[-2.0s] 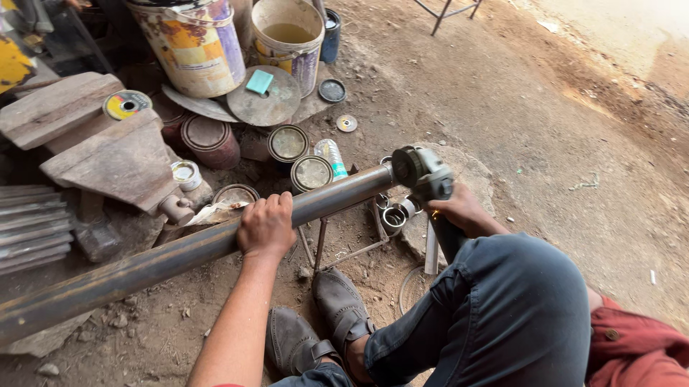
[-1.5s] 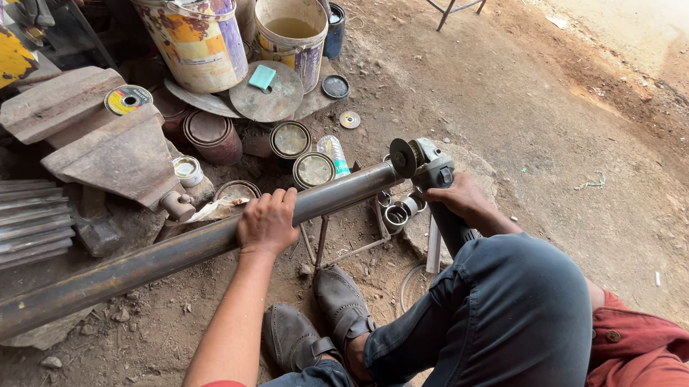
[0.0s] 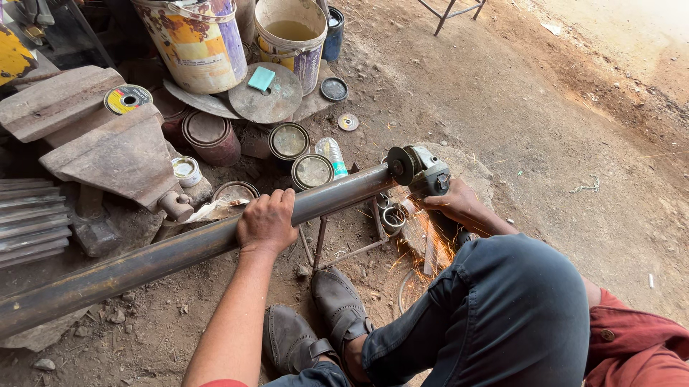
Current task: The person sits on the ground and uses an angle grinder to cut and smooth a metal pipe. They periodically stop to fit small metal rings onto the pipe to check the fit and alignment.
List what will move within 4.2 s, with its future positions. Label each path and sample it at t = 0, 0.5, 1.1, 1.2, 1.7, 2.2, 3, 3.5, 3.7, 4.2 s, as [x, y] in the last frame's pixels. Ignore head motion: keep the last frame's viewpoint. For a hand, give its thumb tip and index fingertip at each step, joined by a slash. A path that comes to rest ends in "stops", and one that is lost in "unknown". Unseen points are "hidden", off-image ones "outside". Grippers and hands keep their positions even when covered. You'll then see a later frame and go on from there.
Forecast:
left hand: [292, 228]/[286, 193] [292, 228]/[287, 193] [293, 227]/[288, 192] [293, 228]/[286, 193] [289, 231]/[284, 209] [284, 216]/[282, 194] stops

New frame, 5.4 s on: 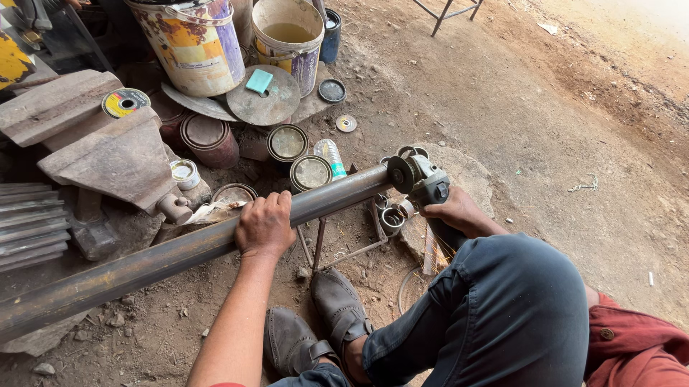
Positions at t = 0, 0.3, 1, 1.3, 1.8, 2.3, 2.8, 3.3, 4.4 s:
right hand: [425, 213]/[431, 204] [427, 212]/[432, 204] [420, 199]/[428, 195] [423, 199]/[428, 197] [426, 202]/[430, 198] [424, 207]/[430, 202] [425, 208]/[429, 198] [426, 210]/[432, 200] [426, 202]/[434, 193]

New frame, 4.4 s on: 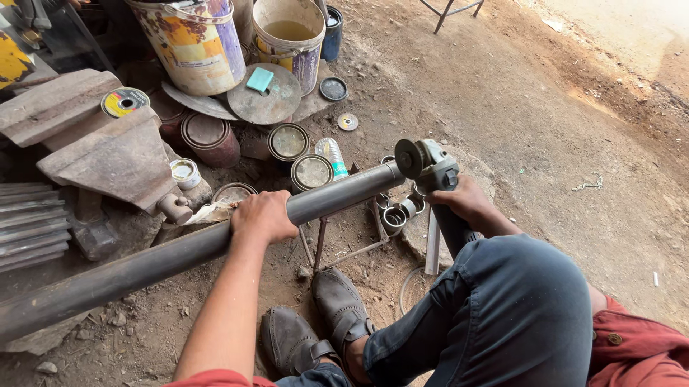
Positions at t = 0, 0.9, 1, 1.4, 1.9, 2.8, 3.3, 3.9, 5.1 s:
left hand: [287, 232]/[282, 211] [288, 223]/[283, 196] [289, 224]/[283, 196] [288, 221]/[284, 199] [289, 225]/[284, 197] [288, 223]/[282, 197] [286, 223]/[282, 199] [290, 231]/[282, 211] [292, 229]/[283, 199]

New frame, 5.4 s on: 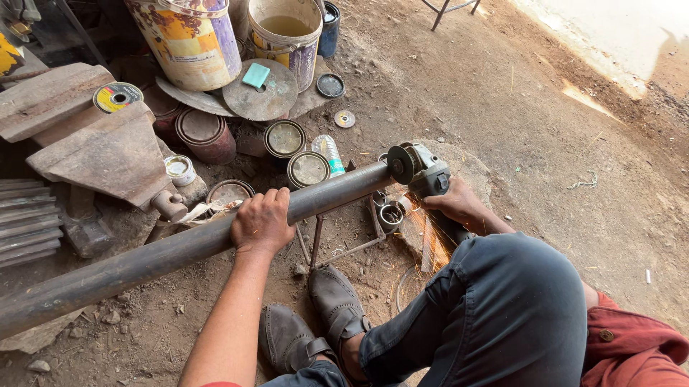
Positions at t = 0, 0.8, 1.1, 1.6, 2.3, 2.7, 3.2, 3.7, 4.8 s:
angle grinder: [433, 186] [448, 205] [479, 190] [489, 203] [481, 199] [479, 207] [490, 216] stops
long steel pipe: [194, 245] [195, 248] [219, 235] [236, 232] [228, 230] [203, 243] [178, 239] [194, 242] [230, 244]
left hand: [289, 225]/[281, 198] [288, 228]/[280, 197] [291, 230]/[286, 195] [289, 233]/[280, 198] [282, 233]/[275, 196] [284, 233]/[275, 196] [276, 226]/[270, 185] [267, 252]/[277, 189] [255, 285]/[260, 234]
right hand: [426, 204]/[431, 195] [438, 219]/[440, 216] [494, 188]/[461, 200] [474, 210]/[467, 217] [472, 204]/[454, 215] [457, 227]/[478, 229] [468, 222]/[485, 216] [463, 184]/[463, 158] [405, 182]/[390, 165]

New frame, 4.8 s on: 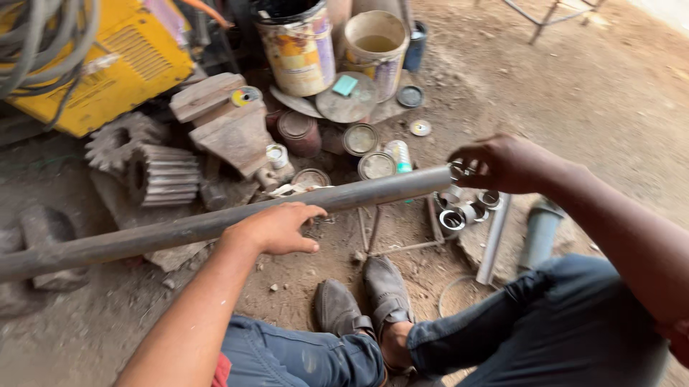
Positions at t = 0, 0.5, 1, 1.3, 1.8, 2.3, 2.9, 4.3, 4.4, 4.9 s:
left hand: [316, 251]/[326, 212] [306, 242]/[314, 208] [274, 248]/[279, 214] [236, 242]/[235, 207] [253, 243]/[261, 201] [288, 245]/[300, 203] [280, 243]/[283, 202] [306, 268]/[314, 222] [335, 262]/[344, 217] [313, 259]/[315, 219]
right hand: [460, 182]/[448, 165] [480, 201]/[472, 182] [460, 209]/[448, 190] [464, 212]/[453, 194] [465, 215]/[453, 194] [468, 217]/[456, 194] [469, 214]/[458, 194] [474, 172]/[471, 161] [475, 176]/[473, 164] [472, 186]/[470, 172]

